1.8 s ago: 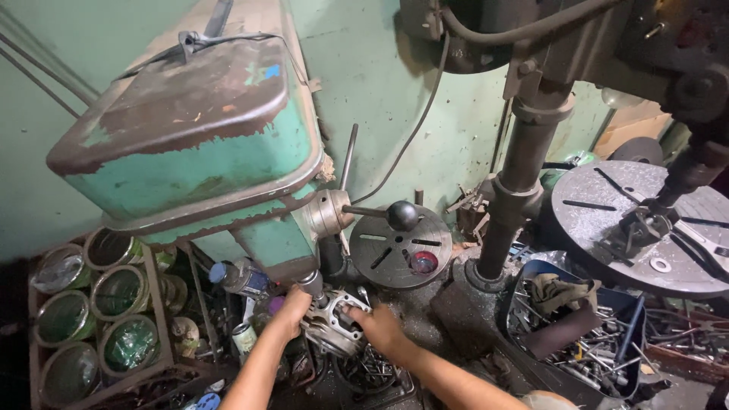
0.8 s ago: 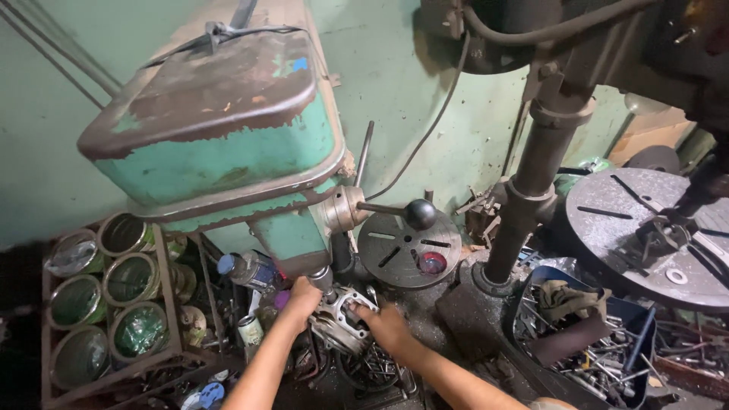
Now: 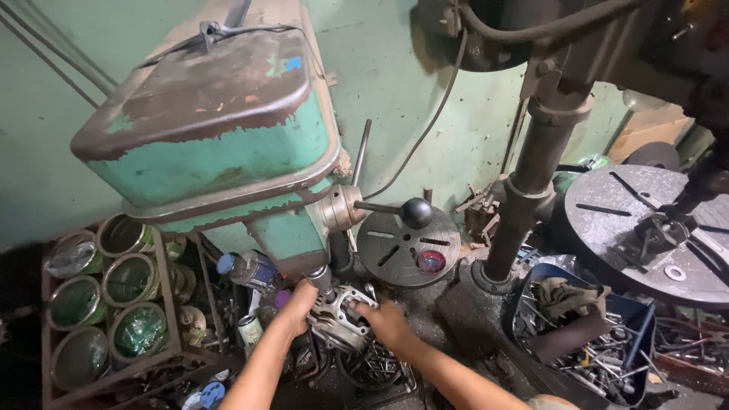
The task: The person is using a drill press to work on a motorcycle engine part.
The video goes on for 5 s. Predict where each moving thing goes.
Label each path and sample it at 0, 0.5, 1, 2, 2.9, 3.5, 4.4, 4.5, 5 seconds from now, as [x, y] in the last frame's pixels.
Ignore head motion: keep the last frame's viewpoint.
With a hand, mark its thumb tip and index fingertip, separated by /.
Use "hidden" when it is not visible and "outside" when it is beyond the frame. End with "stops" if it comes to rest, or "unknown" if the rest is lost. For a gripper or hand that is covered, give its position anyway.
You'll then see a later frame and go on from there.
left hand: [326, 270]/[336, 276] [330, 275]/[335, 277] [330, 270]/[332, 269] [327, 272]/[328, 269] [315, 283]/[312, 278] [439, 303]/[442, 277] [442, 284]/[448, 275] [436, 284]/[448, 274] [426, 287]/[431, 268]
right hand: [356, 307]/[362, 314] [356, 309]/[356, 303] [356, 309]/[360, 305] [355, 306]/[358, 298] [355, 307]/[357, 310] [361, 323]/[360, 298] unknown

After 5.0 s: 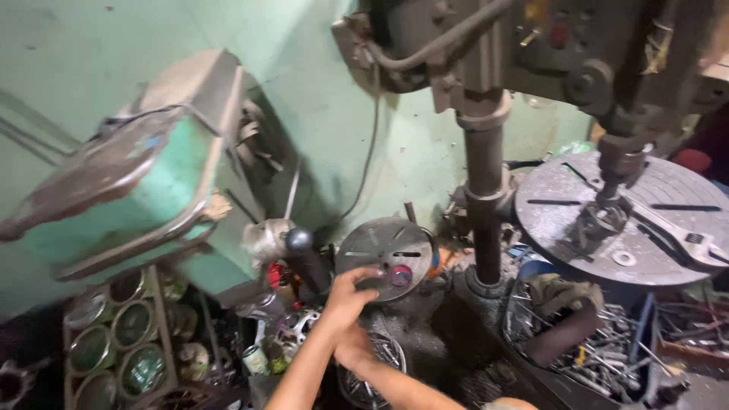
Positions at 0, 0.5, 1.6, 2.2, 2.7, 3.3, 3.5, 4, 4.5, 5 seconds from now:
silver motorcycle cylinder head: [297, 331] [304, 337] [308, 337] stops
left hand: [373, 298]/[376, 279] [266, 349]/[273, 338] [281, 295]/[300, 301] [293, 294]/[304, 295] [296, 295]/[309, 302] stops

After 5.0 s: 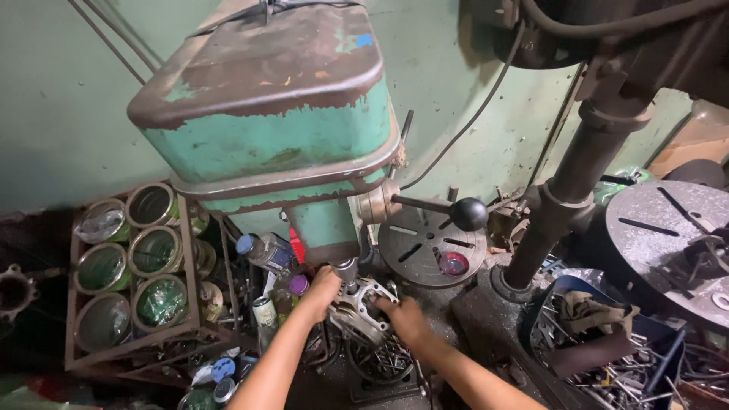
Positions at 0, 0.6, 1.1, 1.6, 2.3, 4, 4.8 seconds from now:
left hand: [347, 263]/[352, 271] [350, 260]/[353, 266] [348, 260]/[354, 265] [348, 259]/[353, 264] [345, 261]/[347, 265] [461, 273]/[462, 261] [329, 313]/[318, 302]
right hand: [376, 303]/[377, 306] [376, 304]/[374, 307] [377, 299]/[385, 299] [376, 302]/[375, 299] [378, 303]/[377, 300] [381, 392]/[384, 371] [384, 299]/[382, 307]

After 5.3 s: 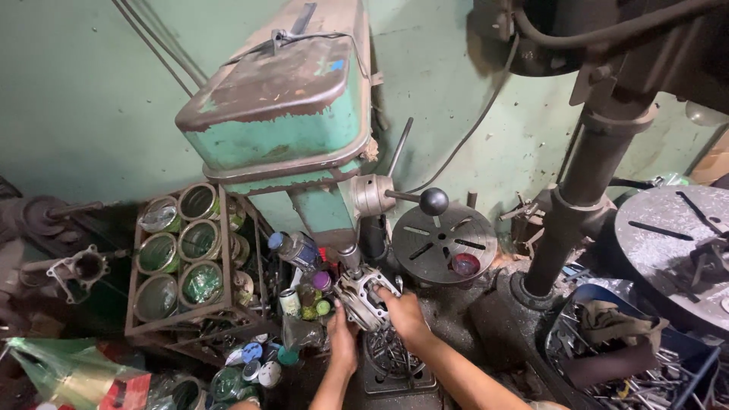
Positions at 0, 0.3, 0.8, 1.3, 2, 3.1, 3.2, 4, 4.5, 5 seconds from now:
left hand: [335, 303]/[354, 303] [325, 289]/[337, 299] [354, 253]/[364, 264] [356, 253]/[367, 259] [343, 255]/[356, 264] [353, 251]/[368, 258] stops

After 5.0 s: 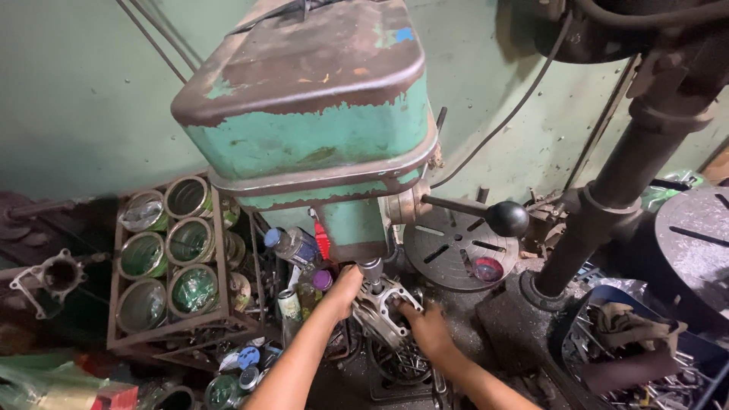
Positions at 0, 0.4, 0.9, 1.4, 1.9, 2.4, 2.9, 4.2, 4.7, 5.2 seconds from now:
left hand: [370, 255]/[382, 265] [370, 256]/[382, 266] [371, 260]/[381, 271] [368, 256]/[378, 266] [370, 254]/[371, 254] [378, 255]/[369, 253] [382, 255]/[368, 254] [387, 260]/[374, 258] stops

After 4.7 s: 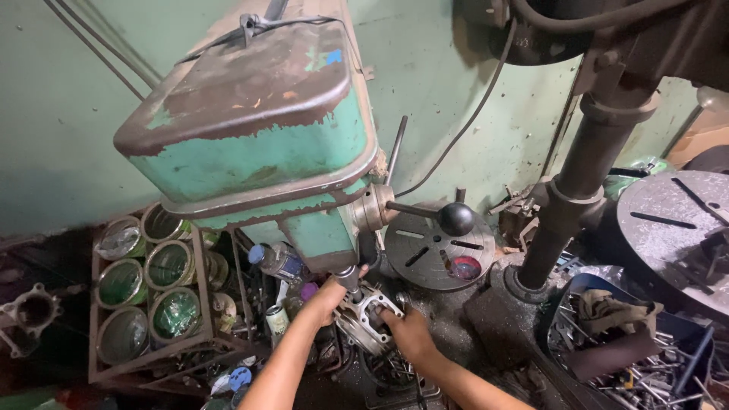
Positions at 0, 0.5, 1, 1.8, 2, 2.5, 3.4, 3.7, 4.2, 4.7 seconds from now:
silver motorcycle cylinder head: [368, 319] [368, 318] [375, 328] [382, 338] [387, 343] [385, 345] [370, 356] [376, 345] [371, 325] [365, 322]
left hand: [366, 268]/[358, 269] [366, 269]/[361, 270] [324, 253]/[323, 257] [267, 245]/[235, 236] [347, 328]/[359, 338] [346, 333]/[381, 333] [329, 329]/[370, 322] [341, 323]/[377, 322] [339, 299]/[372, 303] [335, 295]/[365, 296]
right hand: [382, 311]/[388, 308] [384, 311]/[388, 302] [392, 323]/[391, 330] [396, 333]/[400, 338] [401, 336]/[406, 329] [402, 339]/[404, 344] [384, 360]/[401, 334] [397, 340]/[403, 349] [388, 330]/[387, 328] [382, 325]/[383, 327]

